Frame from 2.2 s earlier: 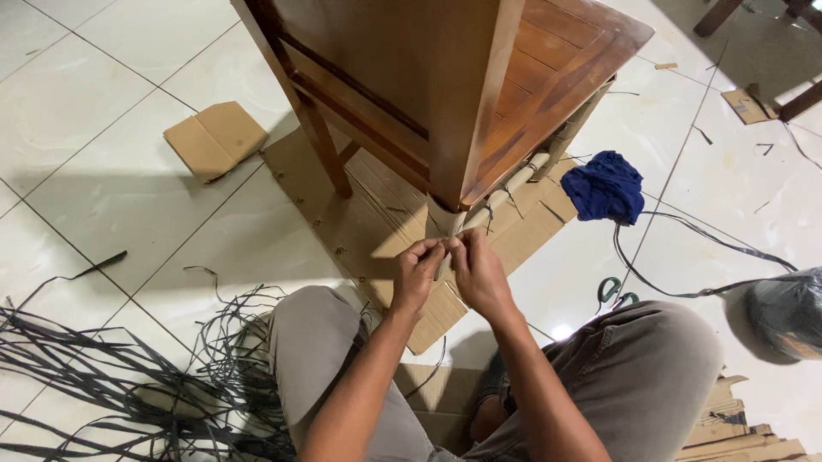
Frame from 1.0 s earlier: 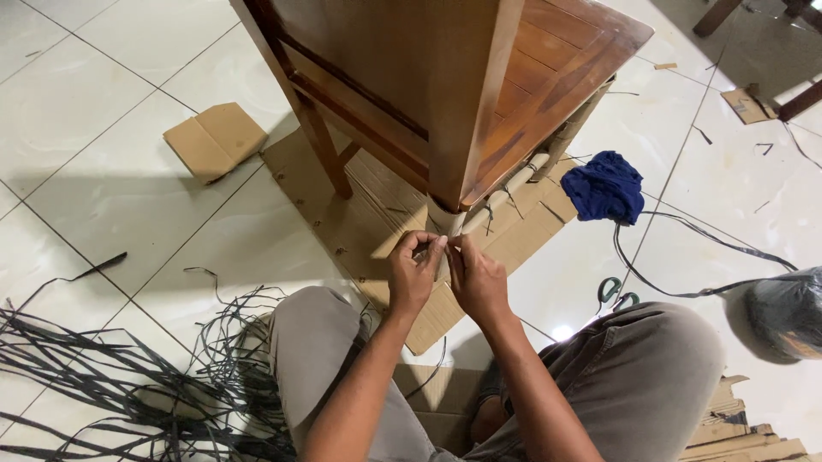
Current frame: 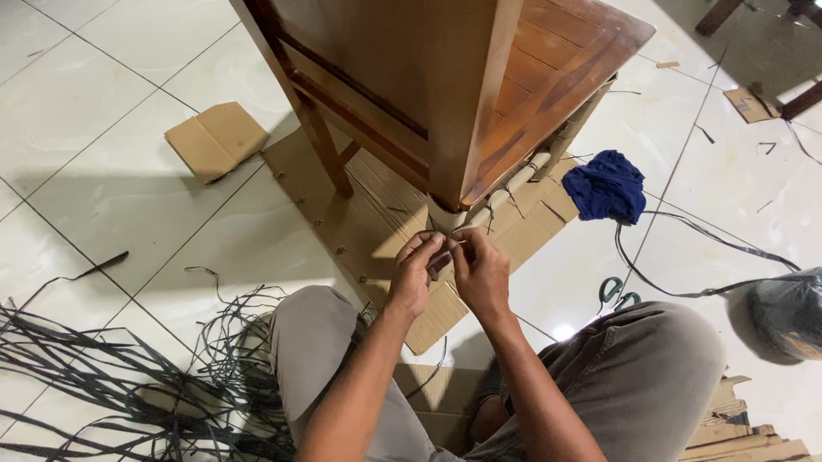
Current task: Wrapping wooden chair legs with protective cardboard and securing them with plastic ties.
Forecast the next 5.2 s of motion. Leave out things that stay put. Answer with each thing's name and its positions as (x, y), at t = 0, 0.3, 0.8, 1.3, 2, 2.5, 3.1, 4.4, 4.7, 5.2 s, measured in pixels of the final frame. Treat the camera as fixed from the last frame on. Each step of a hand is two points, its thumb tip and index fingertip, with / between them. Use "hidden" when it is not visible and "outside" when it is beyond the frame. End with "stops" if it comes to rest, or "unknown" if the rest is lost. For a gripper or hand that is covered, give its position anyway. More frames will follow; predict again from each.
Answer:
left hand: (438, 240)/(440, 240) (444, 250)/(447, 238) (444, 247)/(444, 244) (425, 234)/(430, 237) (438, 236)/(447, 243) (430, 226)/(432, 232) (427, 221)/(428, 226) (436, 233)/(439, 240) (447, 245)/(449, 252) (442, 230)/(451, 231)
right hand: (452, 246)/(456, 240) (450, 247)/(452, 245) (457, 253)/(456, 240) (472, 231)/(478, 231) (469, 249)/(459, 242) (466, 241)/(463, 236) (455, 233)/(456, 231) (463, 237)/(460, 233) (456, 237)/(450, 229) (446, 236)/(446, 228)

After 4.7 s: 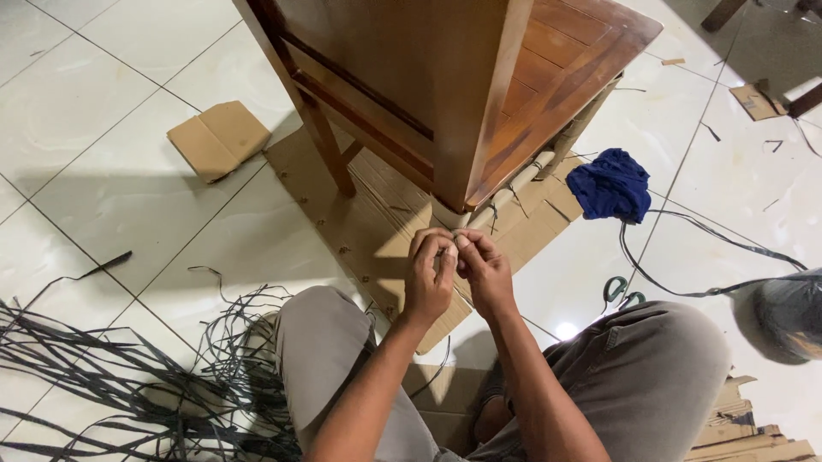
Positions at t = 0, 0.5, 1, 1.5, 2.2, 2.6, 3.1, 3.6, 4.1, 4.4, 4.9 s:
short black plastic tie: (455, 237) (452, 232) (453, 226) (454, 225) (452, 221) (452, 220) (452, 221) (451, 222) (457, 228) (454, 233) (450, 229)
left hand: (451, 247)/(453, 254) (446, 232)/(455, 233) (445, 231)/(454, 223) (445, 224)/(448, 222) (443, 226)/(451, 223) (442, 224)/(449, 220) (443, 227)/(449, 223) (442, 224)/(444, 223) (439, 224)/(438, 221) (437, 226)/(436, 220) (424, 226)/(427, 222)
right hand: (459, 239)/(453, 231) (450, 238)/(449, 230) (453, 231)/(453, 231) (458, 227)/(470, 218) (453, 229)/(452, 223) (450, 230)/(449, 227) (452, 231)/(451, 227) (452, 231)/(452, 227) (466, 243)/(466, 247) (460, 252)/(458, 257) (443, 267)/(443, 271)

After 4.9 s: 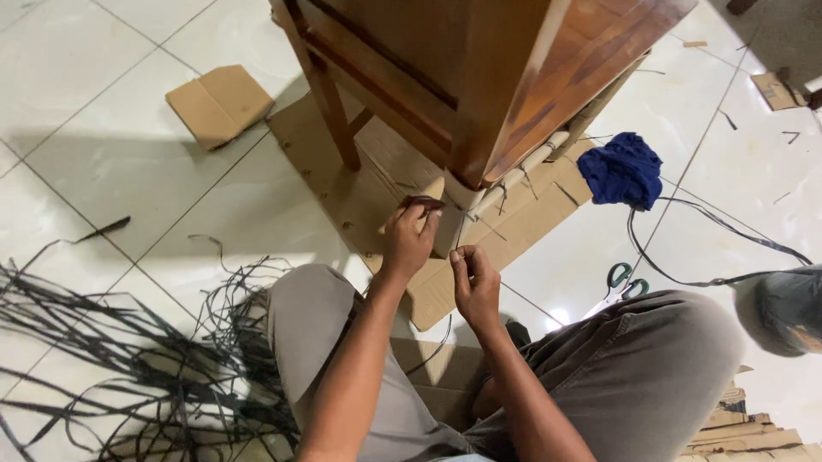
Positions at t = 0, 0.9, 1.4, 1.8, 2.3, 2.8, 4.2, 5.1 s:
short black plastic tie: (465, 216) (476, 199) stops
thin black plastic tie: hidden (366, 293) (361, 295) (351, 279) (375, 249) (425, 240) (445, 232) (447, 255)
left hand: (437, 212)/(440, 208) (354, 309)/(353, 306) (343, 317)/(347, 307) (346, 291)/(348, 283) (377, 251)/(376, 241) (409, 216)/(399, 215) (420, 236)/(417, 235) (447, 247)/(446, 247)
right hand: (454, 254)/(454, 258) (406, 310)/(404, 302) (398, 303)/(396, 298) (400, 301)/(398, 295) (393, 257)/(381, 261) (460, 259)/(462, 267) (472, 225)/(470, 229) (448, 258)/(445, 265)

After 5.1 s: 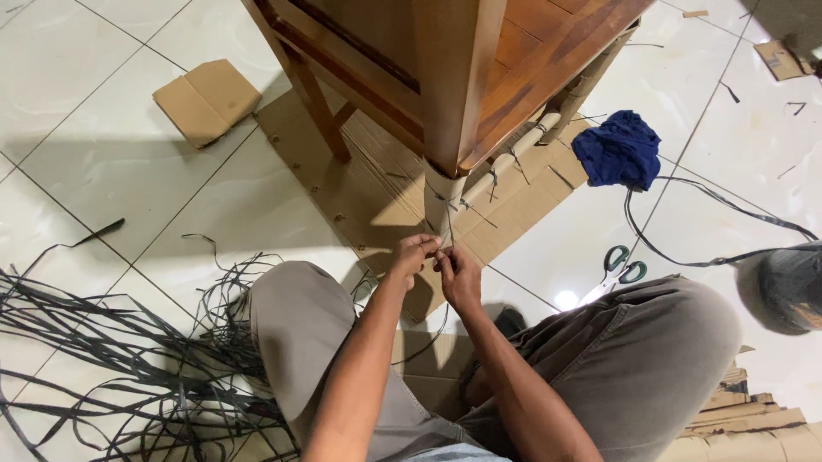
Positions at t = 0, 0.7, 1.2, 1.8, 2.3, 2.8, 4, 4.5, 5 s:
thin black plastic tie: (439, 250) (441, 245) (437, 240) (442, 243) (444, 242) (444, 237) (445, 235) (448, 235) (454, 247)
right hand: (439, 254)/(436, 262) (445, 241)/(444, 250) (440, 239)/(438, 242) (446, 248)/(443, 246) (445, 248)/(444, 242) (446, 242)/(448, 245) (459, 240)/(463, 239) (462, 244)/(460, 236) (462, 250)/(453, 249)

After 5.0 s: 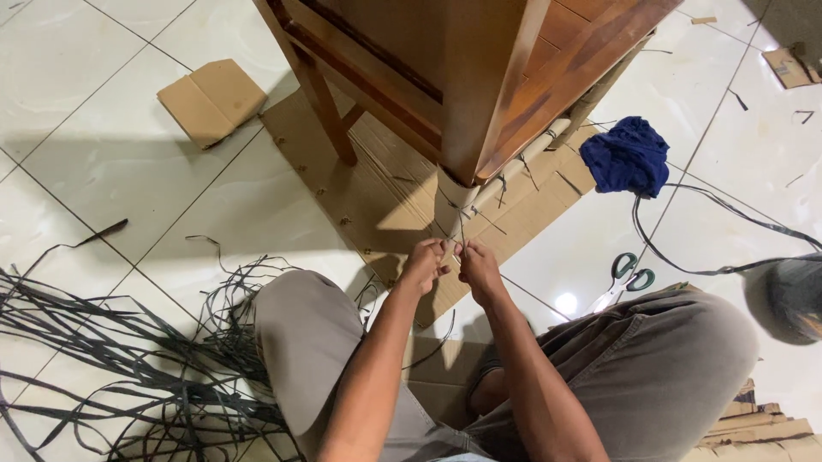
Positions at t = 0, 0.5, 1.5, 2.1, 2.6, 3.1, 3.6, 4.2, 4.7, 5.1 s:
left hand: (441, 252)/(446, 246) (435, 245)/(441, 240) (433, 247)/(439, 249) (432, 239)/(440, 240) (437, 232)/(441, 239) stops
right hand: (462, 251)/(453, 250) (465, 238)/(460, 238) (450, 250)/(446, 237) (447, 241)/(448, 240) (447, 241)/(446, 246) (447, 241)/(448, 247) (447, 241)/(450, 246) (452, 243)/(456, 244) stops

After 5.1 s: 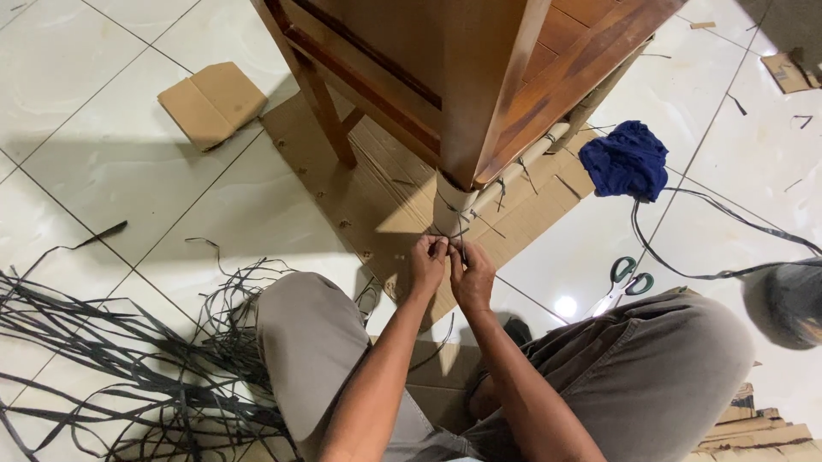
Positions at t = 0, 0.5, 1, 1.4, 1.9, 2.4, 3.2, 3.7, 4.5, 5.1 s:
right hand: (454, 249)/(450, 245) (454, 247)/(455, 242) (454, 246)/(452, 245) (451, 248)/(453, 247) (448, 254)/(447, 251) (448, 251)/(449, 248) (452, 245)/(454, 253) (451, 243)/(456, 254) (463, 255)/(461, 263) (459, 264)/(456, 269)

